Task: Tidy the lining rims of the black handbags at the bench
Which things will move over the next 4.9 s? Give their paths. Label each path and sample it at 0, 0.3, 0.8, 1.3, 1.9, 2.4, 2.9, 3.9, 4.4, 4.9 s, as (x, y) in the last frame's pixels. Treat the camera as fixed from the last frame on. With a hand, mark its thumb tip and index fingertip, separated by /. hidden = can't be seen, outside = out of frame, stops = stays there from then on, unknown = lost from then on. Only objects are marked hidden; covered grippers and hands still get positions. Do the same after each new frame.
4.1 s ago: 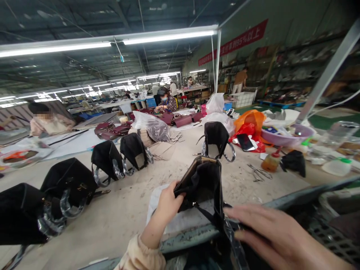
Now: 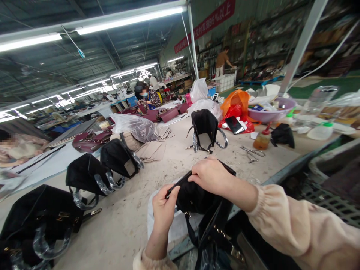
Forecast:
black handbag: (205, 202) (204, 203) (205, 202) (206, 200) (207, 201) (206, 202) (206, 203) (208, 200) (208, 199) (210, 196)
left hand: (178, 188)/(178, 188) (178, 188)/(178, 189) (179, 188)/(179, 189) (183, 184)/(184, 182) (183, 183)/(184, 185) (184, 183)/(184, 185) (184, 183)/(184, 186) (181, 184)/(182, 192) (189, 175)/(191, 182) (190, 173)/(190, 182)
right hand: (190, 177)/(197, 177) (189, 177)/(196, 176) (188, 176)/(196, 176) (191, 175)/(198, 175) (192, 176)/(198, 175) (192, 175)/(199, 175) (191, 174)/(199, 173) (193, 176)/(198, 174) (198, 172)/(198, 167) (205, 169)/(205, 162)

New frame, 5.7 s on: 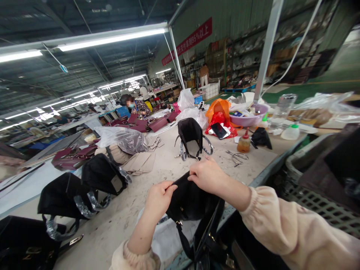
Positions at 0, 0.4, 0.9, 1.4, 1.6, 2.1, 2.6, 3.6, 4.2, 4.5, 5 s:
black handbag: (195, 208) (195, 209) (196, 209) (198, 204) (199, 203) (198, 203) (199, 203) (199, 199) stops
left hand: (176, 185)/(176, 194) (176, 186)/(177, 193) (176, 187)/(176, 194) (184, 175)/(185, 181) (185, 175)/(185, 183) (186, 176)/(186, 185) (186, 176)/(185, 184) (192, 173)/(189, 178) stops
right hand: (189, 177)/(194, 178) (189, 176)/(194, 177) (189, 176)/(190, 174) (197, 176)/(193, 167) (200, 173)/(196, 166) (199, 169)/(200, 171) (199, 169)/(200, 171) (207, 167)/(202, 160) (205, 165)/(204, 166) stops

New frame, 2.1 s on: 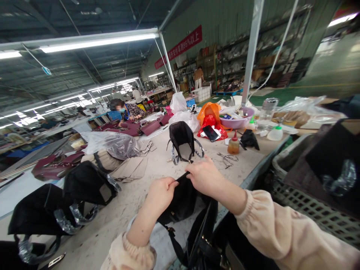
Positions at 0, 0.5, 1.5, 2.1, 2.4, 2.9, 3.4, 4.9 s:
black handbag: (188, 210) (189, 210) (190, 206) (190, 207) (190, 206) (191, 207) (192, 204) (193, 201)
left hand: (176, 182)/(176, 191) (176, 182)/(175, 191) (182, 178)/(180, 183) (183, 179)/(182, 184) (184, 178)/(182, 183) (184, 178)/(182, 183) (191, 173)/(190, 175) (188, 168)/(187, 172)
right hand: (189, 174)/(190, 176) (189, 174)/(190, 176) (196, 172)/(192, 165) (195, 170)/(194, 171) (195, 170)/(194, 171) (195, 169)/(195, 170) (196, 168)/(196, 170) (197, 256)/(186, 223)

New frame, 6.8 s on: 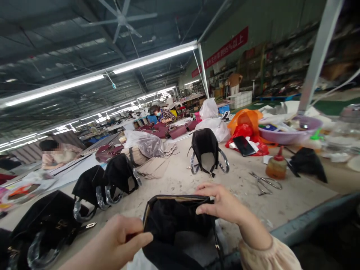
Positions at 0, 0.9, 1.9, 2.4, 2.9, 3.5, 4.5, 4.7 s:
black handbag: (180, 231) (183, 224) (180, 220) (179, 220) (176, 215) (174, 212) stops
left hand: (156, 235)/(142, 255) (181, 199)/(177, 206) (180, 194)/(175, 201) (178, 192)/(174, 200) (177, 191)/(174, 199) (170, 190)/(164, 197) (171, 187)/(165, 194) (171, 187)/(166, 193)
right hand: (196, 212)/(192, 201) (194, 199)/(188, 194) (192, 191)/(190, 194) (188, 198)/(187, 188) (188, 188)/(190, 193) (188, 186)/(193, 193) (189, 186)/(193, 192) (186, 191)/(185, 183)

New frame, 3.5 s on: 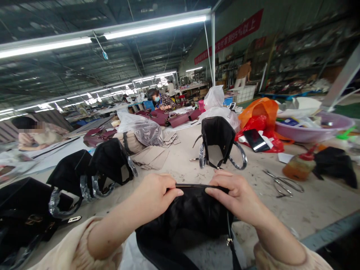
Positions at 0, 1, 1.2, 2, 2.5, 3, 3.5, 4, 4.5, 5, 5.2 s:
black handbag: (188, 224) (189, 223) (188, 224) (190, 224) (189, 224) (187, 224) (190, 224) (192, 221) (199, 224) stops
left hand: (182, 191)/(173, 200) (181, 186)/(173, 195) (181, 186)/(174, 194) (181, 185)/(174, 193) (181, 185)/(175, 193) (178, 193)/(174, 197) (173, 186)/(168, 196) (178, 182)/(175, 189) (183, 184)/(178, 192) (182, 184)/(178, 192) (184, 192)/(178, 196)
right hand: (208, 188)/(213, 198) (208, 188)/(214, 196) (204, 193)/(202, 183) (211, 188)/(209, 189) (204, 193)/(201, 178) (191, 186)/(188, 185) (195, 186)/(193, 186) (199, 187)/(198, 191) (204, 189)/(204, 191) (196, 188)/(199, 194) (197, 187)/(201, 197)

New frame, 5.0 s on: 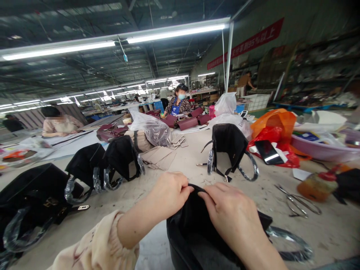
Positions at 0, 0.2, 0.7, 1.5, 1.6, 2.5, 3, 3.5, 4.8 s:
black handbag: (205, 231) (206, 230) (215, 233) (215, 235) (213, 234) (211, 233) (212, 233) (212, 248) outside
left hand: (191, 188)/(187, 195) (194, 196)/(187, 199) (201, 198)/(197, 198) (200, 191)/(196, 198) (200, 192)/(195, 198) (199, 190)/(198, 197) (196, 190)/(198, 197) (193, 220)/(184, 175) (195, 218)/(193, 222)
right hand: (205, 193)/(208, 200) (206, 193)/(210, 204) (218, 195)/(222, 205) (212, 196)/(210, 193) (211, 195)/(209, 193) (210, 194)/(211, 202) (208, 191)/(208, 198) (209, 191)/(210, 201) (217, 226)/(223, 244)

